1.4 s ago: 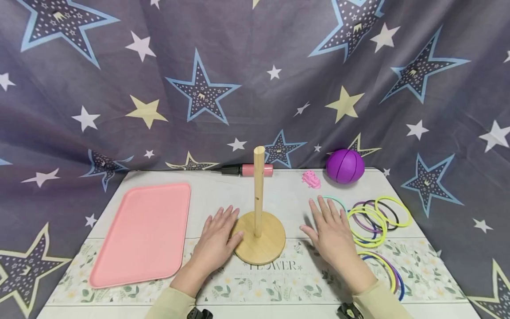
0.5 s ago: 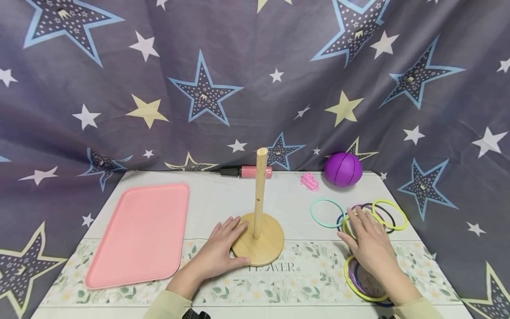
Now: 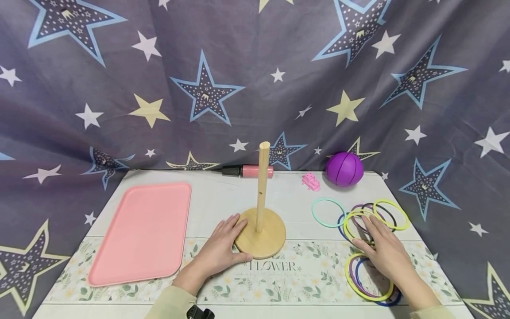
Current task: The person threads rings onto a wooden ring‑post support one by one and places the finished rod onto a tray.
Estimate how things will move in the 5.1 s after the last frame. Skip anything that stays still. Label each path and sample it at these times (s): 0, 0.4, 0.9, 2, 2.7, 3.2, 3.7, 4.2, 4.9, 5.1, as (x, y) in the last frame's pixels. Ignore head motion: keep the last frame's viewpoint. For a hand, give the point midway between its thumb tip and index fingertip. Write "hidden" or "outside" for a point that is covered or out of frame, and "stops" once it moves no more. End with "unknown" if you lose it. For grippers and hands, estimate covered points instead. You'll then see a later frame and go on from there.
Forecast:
yellow plastic ring: (370, 276) (370, 276) (370, 276) (364, 265) (343, 243) (341, 241) (335, 228) (326, 214) (318, 187) (318, 176)
purple plastic ring: (373, 277) (373, 277) (373, 277) (365, 267) (343, 246) stops
dark blue plastic ring: (379, 282) (379, 282) (379, 282) (365, 269) (344, 247) stops
left hand: (245, 237) (243, 231) (243, 229) (242, 229) (240, 221) stops
right hand: (352, 227) (358, 233) (365, 246) (357, 244) (344, 229) (344, 226) (342, 215) (334, 204) (332, 178) (332, 169)

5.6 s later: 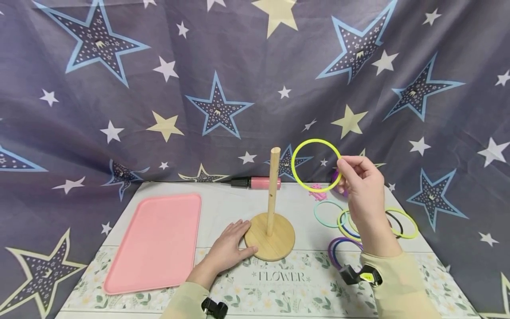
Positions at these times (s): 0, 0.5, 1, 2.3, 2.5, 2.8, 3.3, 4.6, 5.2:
yellow plastic ring: (316, 166) (298, 160) (284, 165) (275, 198) (275, 204) (274, 213) (273, 220) (271, 231) (271, 233)
right hand: (332, 160) (314, 154) (299, 160) (287, 193) (286, 198) (284, 206) (282, 213) (279, 223) (279, 224)

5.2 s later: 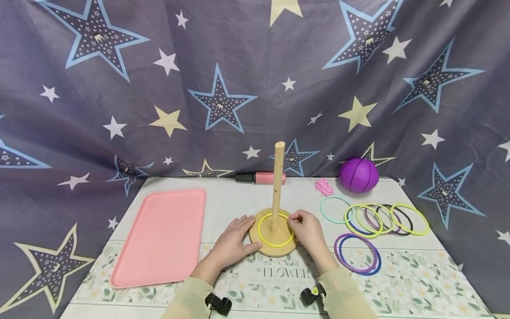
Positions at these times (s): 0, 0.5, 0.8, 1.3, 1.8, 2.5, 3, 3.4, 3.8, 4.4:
right hand: (284, 220) (283, 219) (285, 215) (305, 212) (346, 220) (366, 237) (365, 244) stops

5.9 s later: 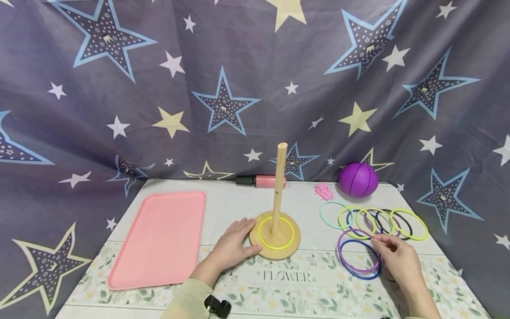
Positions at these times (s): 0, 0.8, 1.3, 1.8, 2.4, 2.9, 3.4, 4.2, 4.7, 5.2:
purple plastic ring: (359, 251) (356, 232) (347, 214) (335, 199) (315, 179) (302, 168) (292, 162) (284, 170) (282, 186) (281, 199)
right hand: (367, 237) (360, 221) (353, 201) (342, 186) (325, 167) (314, 155) (306, 152) (296, 162) (293, 177) (291, 190)

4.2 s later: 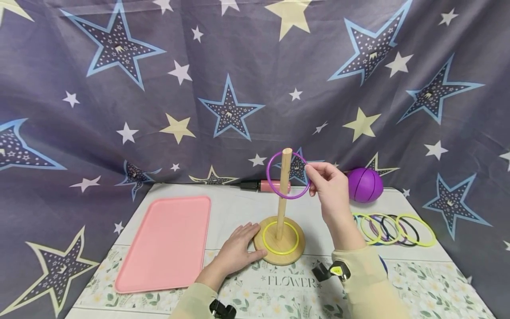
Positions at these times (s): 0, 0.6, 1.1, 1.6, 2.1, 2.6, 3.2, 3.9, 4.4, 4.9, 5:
purple plastic ring: (288, 175) (287, 190) (286, 203) (286, 213) (285, 223) (283, 228) (282, 233) stops
right hand: (300, 166) (297, 181) (295, 194) (294, 205) (292, 213) (289, 218) (289, 224) stops

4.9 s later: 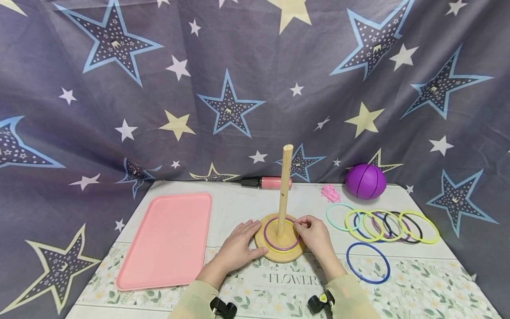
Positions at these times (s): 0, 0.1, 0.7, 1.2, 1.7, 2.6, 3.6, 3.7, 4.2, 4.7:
right hand: (290, 224) (290, 224) (291, 220) (309, 217) (332, 218) (365, 233) (374, 245) (373, 246) (371, 250) (370, 254)

